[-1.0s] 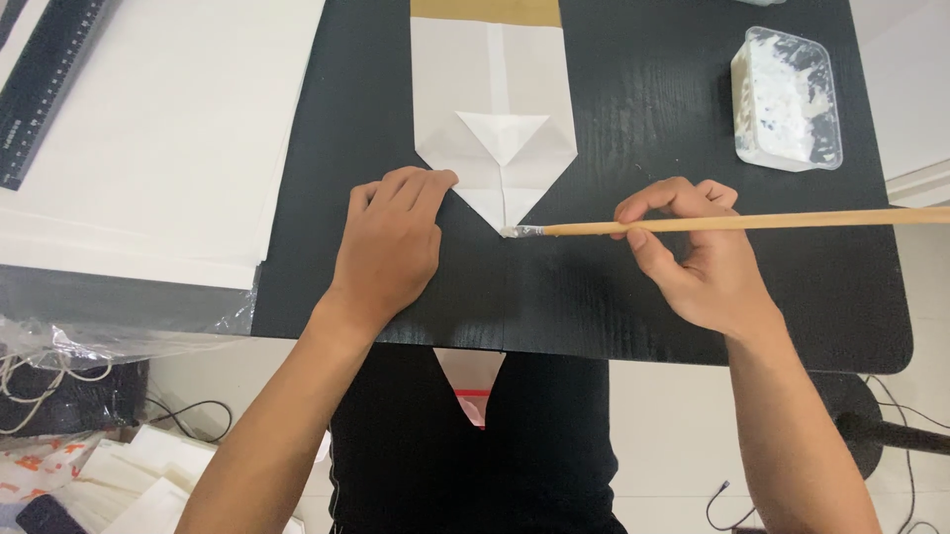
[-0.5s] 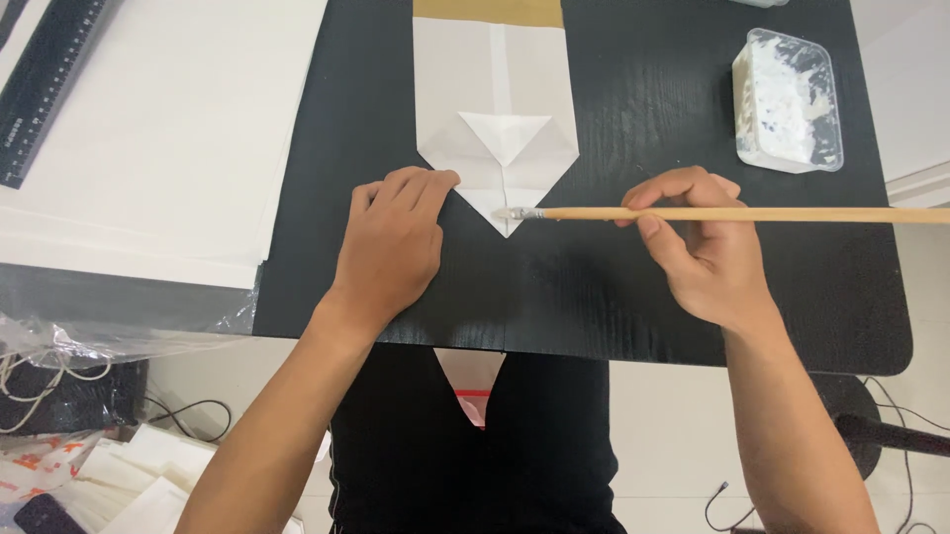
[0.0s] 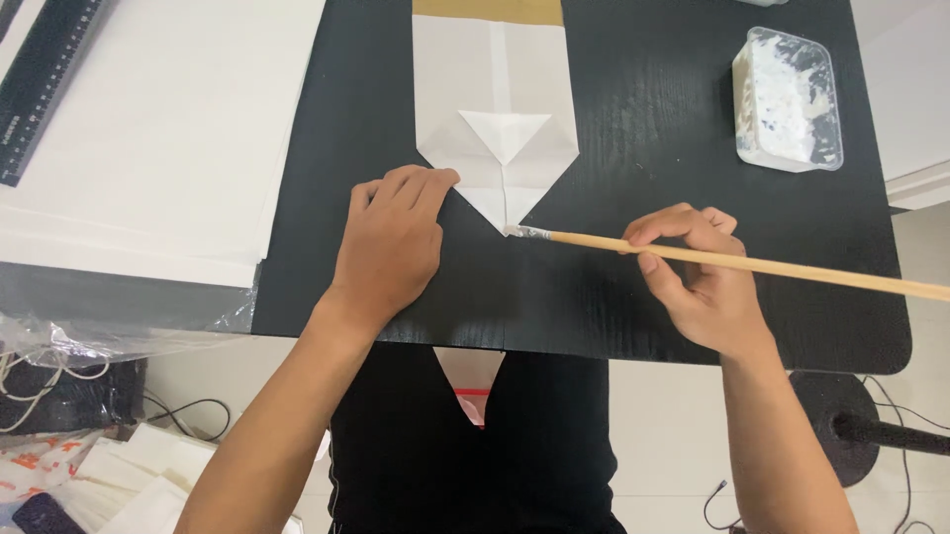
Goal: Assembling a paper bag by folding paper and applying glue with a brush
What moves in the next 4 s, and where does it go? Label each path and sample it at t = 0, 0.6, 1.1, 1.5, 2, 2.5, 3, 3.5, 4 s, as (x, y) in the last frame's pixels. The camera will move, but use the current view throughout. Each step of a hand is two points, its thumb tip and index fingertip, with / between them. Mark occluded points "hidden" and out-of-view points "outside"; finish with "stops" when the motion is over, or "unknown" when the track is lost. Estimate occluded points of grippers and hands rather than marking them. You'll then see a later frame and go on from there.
long wooden glue brush: (727, 261) (700, 273) (710, 282) (697, 279) (704, 287) (682, 288) (701, 278) (739, 197) (772, 191)
right hand: (638, 250)/(630, 245) (622, 254)/(614, 248) (633, 265)/(624, 264) (624, 258)/(613, 256) (627, 268)/(620, 265) (615, 261)/(603, 258) (632, 257)/(625, 254) (718, 185)/(709, 192) (784, 171)/(778, 184)

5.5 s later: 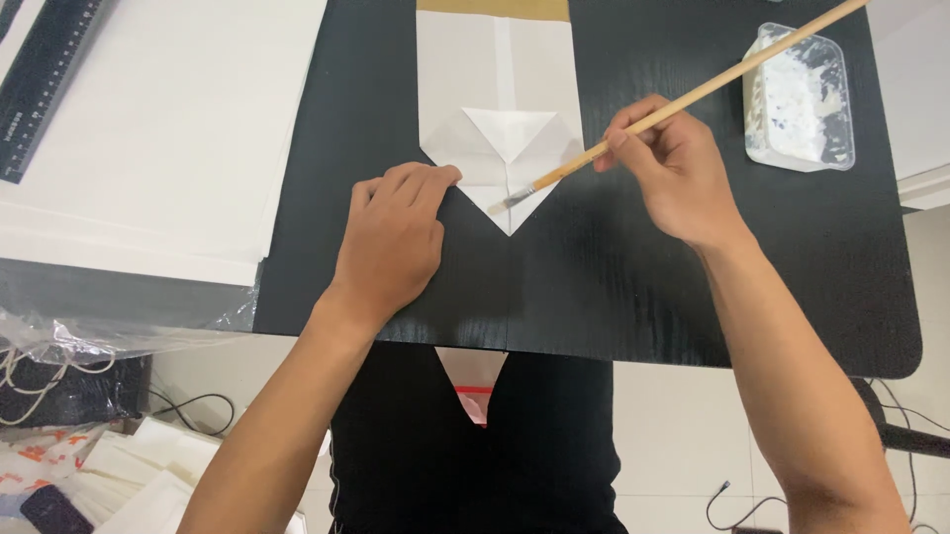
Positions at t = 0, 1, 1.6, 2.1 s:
long wooden glue brush: (680, 104) (720, 115) (760, 220) (759, 253)
right hand: (613, 130)/(607, 144) (621, 160)/(609, 163) (674, 191)/(682, 201) (646, 213)/(656, 223)

